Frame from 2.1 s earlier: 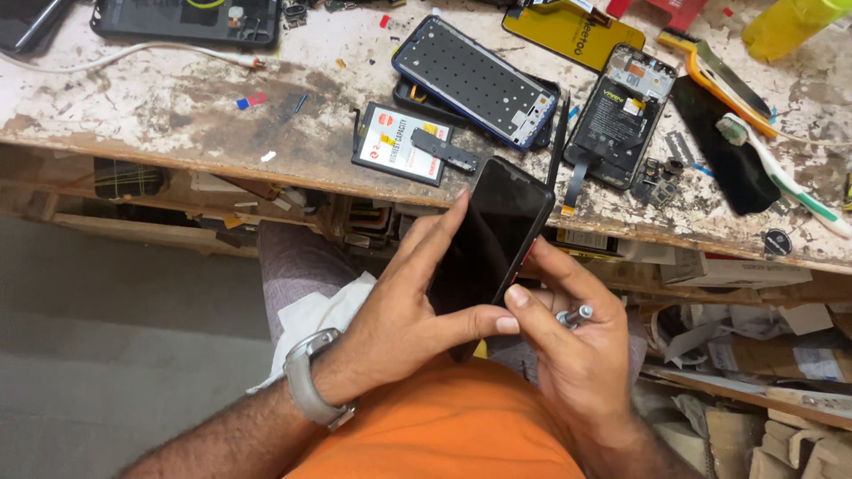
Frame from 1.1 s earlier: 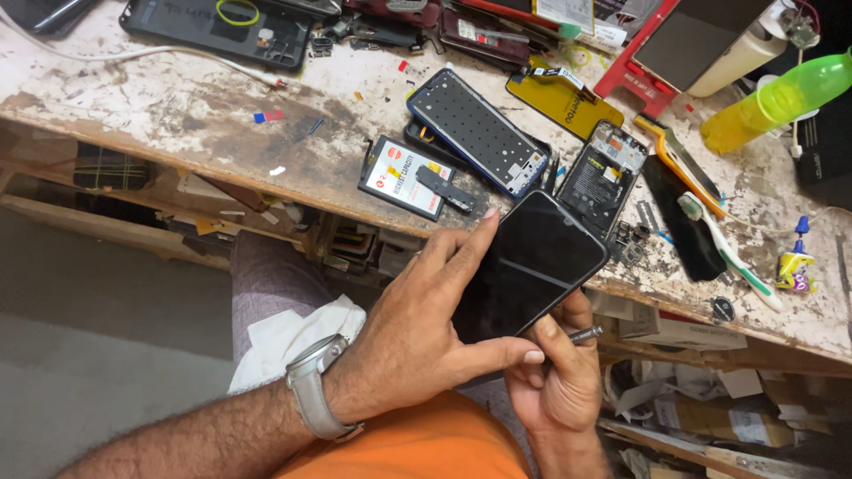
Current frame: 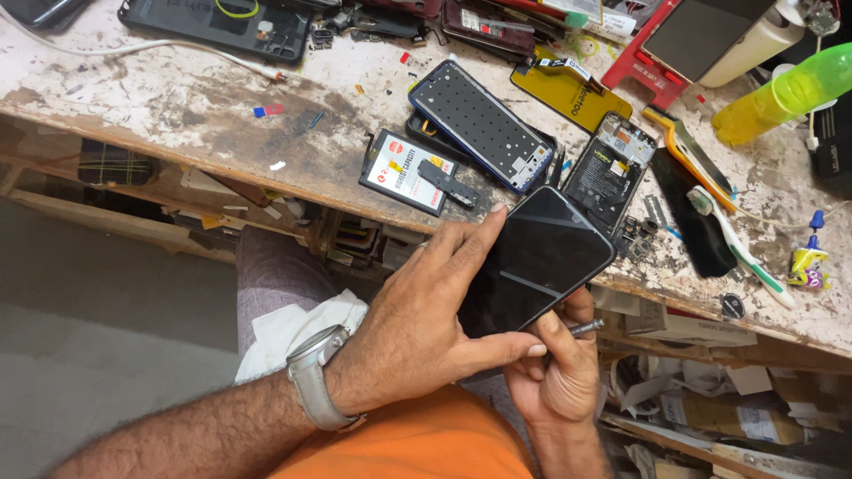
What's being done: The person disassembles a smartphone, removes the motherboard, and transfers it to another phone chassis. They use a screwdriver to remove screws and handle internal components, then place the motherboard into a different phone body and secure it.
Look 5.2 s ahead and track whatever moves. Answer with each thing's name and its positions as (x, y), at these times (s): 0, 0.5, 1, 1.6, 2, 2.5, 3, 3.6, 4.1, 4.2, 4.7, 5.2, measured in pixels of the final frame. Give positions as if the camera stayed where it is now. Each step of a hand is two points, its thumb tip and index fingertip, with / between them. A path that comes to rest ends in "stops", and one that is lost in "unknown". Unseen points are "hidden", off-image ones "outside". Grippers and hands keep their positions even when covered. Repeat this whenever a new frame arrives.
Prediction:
black smartphone with open back: (534, 266) (533, 266) (532, 267) (533, 268) (533, 269) (528, 266) (473, 232) (411, 189) (374, 172) (353, 166) (321, 209) (315, 225)
silver precision screwdriver: (583, 327) (583, 327) (582, 327) (583, 328) (582, 330) (578, 326) (537, 292) (487, 244) (466, 227) (446, 222) (394, 186) (367, 193)
right hand: (547, 320)/(567, 282) (546, 318)/(566, 281) (545, 320)/(564, 280) (546, 320)/(566, 286) (545, 320)/(568, 289) (541, 317)/(559, 279) (500, 289)/(520, 248) (452, 249)/(464, 203) (420, 225)/(429, 181) (397, 217)/(404, 167) (342, 174)/(347, 157) (344, 203)/(343, 175)

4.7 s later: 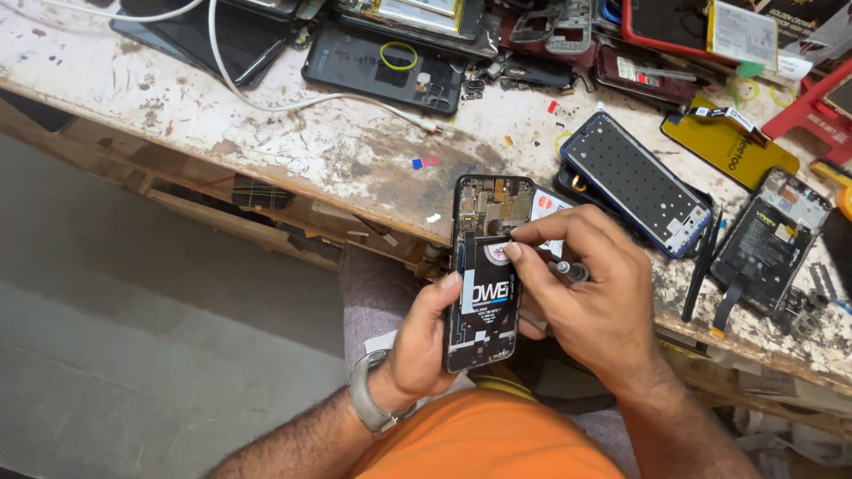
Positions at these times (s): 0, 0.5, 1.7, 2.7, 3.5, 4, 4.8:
black smartphone with open back: (486, 273) (479, 288) (446, 289) (453, 289) (455, 288) (434, 285) (444, 274)
silver precision screwdriver: (572, 270) (541, 270) (603, 275) (552, 186) (625, 255) (574, 242) (550, 257)
phone battery with white and orange label: (550, 213) (550, 213) (551, 231) (532, 223) (543, 218) (542, 214) (540, 210)
small black phone speaker module: hidden hidden (589, 243) hidden (600, 230) (607, 230) (618, 229)
left hand: (455, 273)/(521, 274) (454, 289)/(505, 272) (438, 279)/(467, 261) (460, 289)/(472, 269) (462, 289)/(474, 269) (429, 276)/(450, 258) (422, 267)/(462, 253)
right hand: (518, 249)/(526, 234) (515, 274)/(520, 250) (552, 272)/(576, 219) (516, 188)/(524, 168) (617, 256)/(619, 234) (543, 259)/(568, 200) (528, 255)/(567, 226)

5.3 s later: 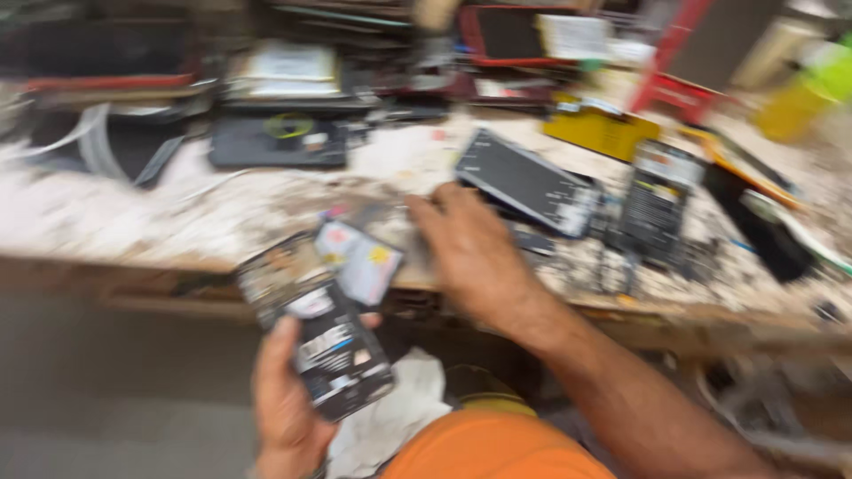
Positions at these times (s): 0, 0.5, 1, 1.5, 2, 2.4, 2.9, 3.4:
black smartphone with open back: (315, 326) (325, 317) (331, 326) (347, 323) (347, 313) (361, 325) (378, 328) (378, 329)
silver precision screwdriver: (413, 233) (387, 189) (395, 218) stops
phone battery with white and orange label: (359, 262) (359, 262) (366, 272) (408, 258) (419, 318) (433, 331) (440, 376) (435, 371)
left hand: (287, 316)/(338, 293) (282, 309)/(338, 283) (292, 313)/(347, 289) (292, 305)/(357, 278) (313, 315)/(357, 269) (365, 332)/(373, 285) (396, 355)/(392, 293) (398, 350)/(388, 294)
right hand: (433, 240)/(409, 199) (402, 213)/(385, 183) (391, 324)/(348, 255) (416, 258)/(395, 235) (411, 330)/(411, 299) (424, 336)/(424, 309) (429, 389)/(420, 374) (431, 379)/(437, 358)

